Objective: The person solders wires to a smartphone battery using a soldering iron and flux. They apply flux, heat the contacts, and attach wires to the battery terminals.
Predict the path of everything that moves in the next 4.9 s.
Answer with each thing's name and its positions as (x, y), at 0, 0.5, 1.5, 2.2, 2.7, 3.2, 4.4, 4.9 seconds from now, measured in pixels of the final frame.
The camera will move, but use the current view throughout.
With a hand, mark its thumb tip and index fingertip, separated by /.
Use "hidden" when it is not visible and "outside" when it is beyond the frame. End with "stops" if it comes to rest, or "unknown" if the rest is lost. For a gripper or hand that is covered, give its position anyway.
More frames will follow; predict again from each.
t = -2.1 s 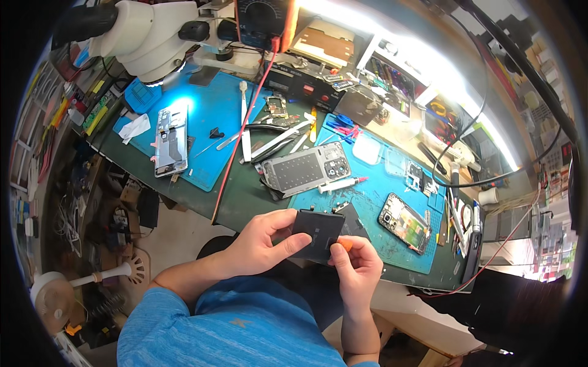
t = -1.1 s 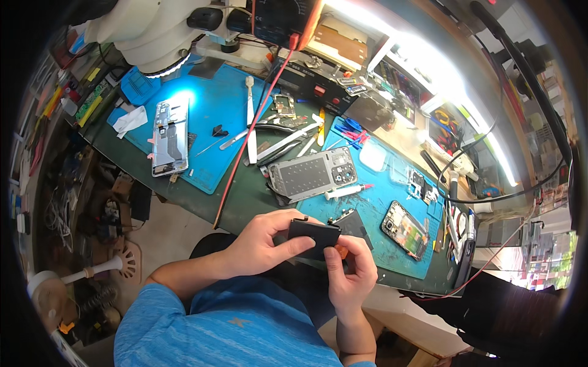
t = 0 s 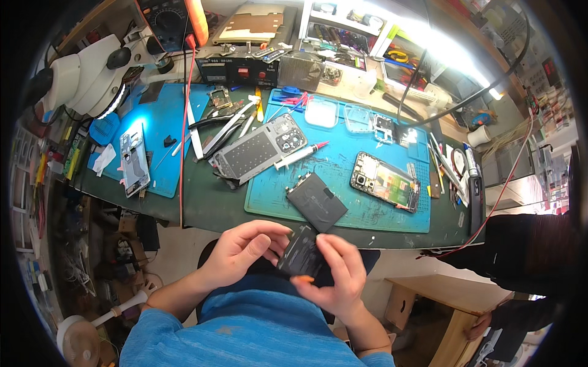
black battery with printed label and pull tab: (303, 255) (314, 243) (264, 214) (253, 187) (253, 187) (264, 209) (263, 193) (263, 193)
plain black battery with exposed terminals: (317, 202) (317, 202) (325, 211) (320, 228) (326, 222) (327, 212) (308, 232) (306, 243)
left hand: (271, 254)/(284, 227) (285, 252)/(287, 238) (237, 216)/(237, 202) (290, 215)/(301, 194) (260, 191)/(270, 176) (259, 229)/(237, 186) (282, 222)/(290, 204) (284, 218)/(292, 203)
right hand: (295, 273)/(320, 238) (305, 258)/(331, 229) (323, 231)/(341, 200) (316, 249)/(338, 220) (321, 244)/(342, 215) (323, 237)/(340, 206) (306, 255)/(327, 228) (307, 271)/(330, 237)

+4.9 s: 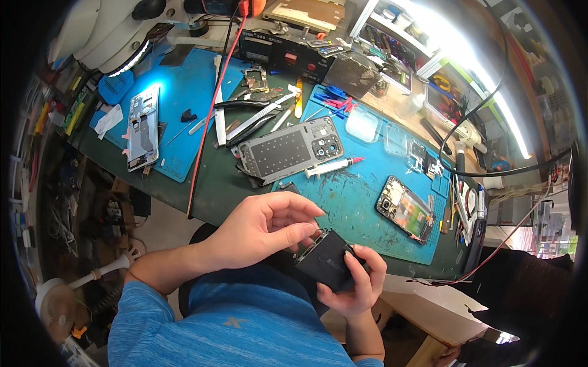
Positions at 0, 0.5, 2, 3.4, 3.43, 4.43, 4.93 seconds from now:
plain black battery with exposed terminals: (326, 261) (337, 257) (338, 271) (354, 273) (354, 274) (349, 274) (343, 280)
left hand: (309, 231)/(319, 215) (309, 237)/(322, 218) (311, 267)/(320, 257) (316, 255)/(329, 241) (316, 256)/(330, 242) (325, 263)/(337, 231) (321, 271)/(336, 239)
right hand: (314, 283)/(346, 255) (323, 279)/(356, 253) (334, 302)/(357, 261) (365, 291)/(376, 247) (367, 292)/(378, 247) (361, 282)/(371, 246) (356, 281)/(360, 260)

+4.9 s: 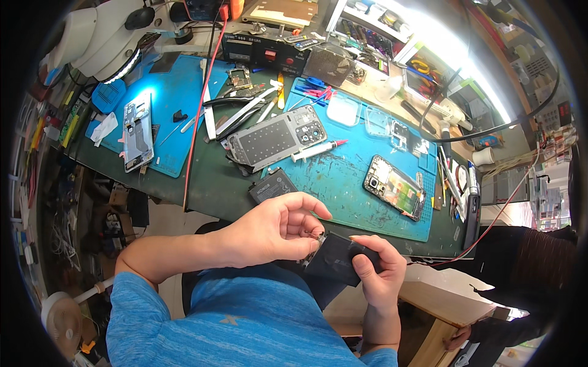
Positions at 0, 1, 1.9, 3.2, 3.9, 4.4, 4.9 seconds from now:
black battery with printed label and pull tab: (273, 188) (273, 188) (273, 188) (273, 188) (279, 214) (172, 126) (170, 137)
plain black battery with exposed terminals: (338, 259) (344, 258) (348, 255) (346, 253) (356, 243) (341, 246) (333, 203)
left hand: (315, 250)/(327, 219) (313, 253)/(324, 211) (314, 249)/(323, 212) (315, 249)/(321, 203) (266, 231)/(304, 199) (186, 131)/(164, 111) (313, 226)/(329, 172)
right hand: (352, 259)/(353, 238) (355, 255)/(357, 236) (357, 252)/(363, 232) (357, 252)/(361, 231) (367, 253)/(373, 231) (353, 256)/(354, 238) (355, 235)/(369, 204)

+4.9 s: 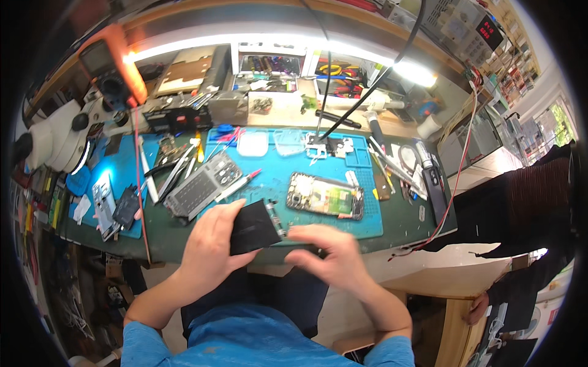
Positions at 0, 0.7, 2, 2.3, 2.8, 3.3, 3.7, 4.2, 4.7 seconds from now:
plain black battery with exposed terminals: (254, 227) (274, 218) stops
opened phone with exposed green and orange interior: (325, 196) (351, 156) (356, 163) stops
left hand: (254, 252)/(245, 202) (272, 241)/(268, 196) (275, 246)/(268, 200) (266, 249)/(259, 228) (154, 291)/(162, 274) (126, 208)/(121, 202) (241, 273)/(234, 264) (224, 244)/(232, 232) (273, 240)/(279, 217)
right hand: (292, 250)/(295, 218) (347, 173)/(370, 152) (298, 239)/(313, 247) (273, 233)/(267, 224) (165, 240)/(159, 229) (361, 216)/(355, 201) (359, 238)/(354, 241) (455, 229)/(473, 207) (350, 216)/(342, 195)

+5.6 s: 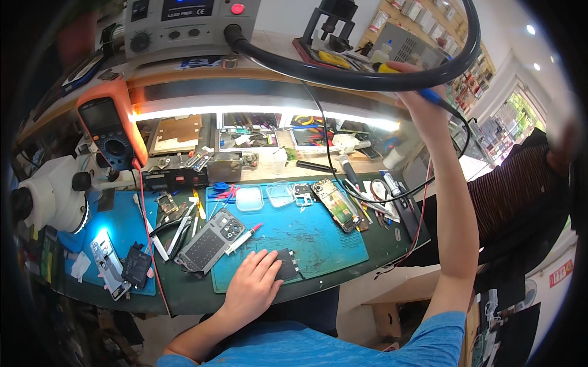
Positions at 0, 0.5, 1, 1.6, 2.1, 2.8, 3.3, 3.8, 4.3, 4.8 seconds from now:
blue and yellow soldering iron: (388, 71) (403, 66) (382, 65) (423, 71) (375, 235) (345, 259) (341, 267) (344, 264) (344, 260) (349, 266)
right hand: (391, 75)/(388, 66) (402, 55)/(394, 61) (389, 62)/(383, 62) (407, 62)/(398, 61) (379, 238)/(374, 221) (341, 263)/(341, 253) (343, 269)/(341, 263) (351, 267)/(346, 262) (345, 270)/(346, 258) (353, 268)/(350, 261)

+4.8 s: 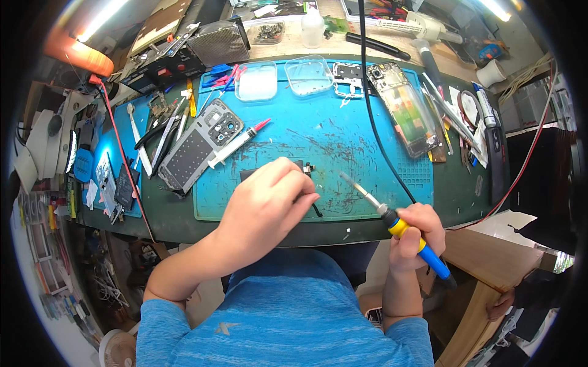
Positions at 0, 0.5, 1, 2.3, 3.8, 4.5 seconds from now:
blue and yellow soldering iron: (396, 225) (381, 238) (379, 237) hidden hidden hidden
flux syringe with pink tip: (237, 143) (237, 143) (237, 143) (237, 143) (391, 170) (358, 188)
left hand: (310, 199)/(306, 193) (300, 206)/(302, 198) (299, 205)/(301, 198) (204, 183)/(195, 173) (294, 219)/(288, 162) (283, 215)/(273, 158)
right hand: (402, 229)/(402, 212) (387, 234)/(383, 225) (387, 231)/(381, 224) unknown

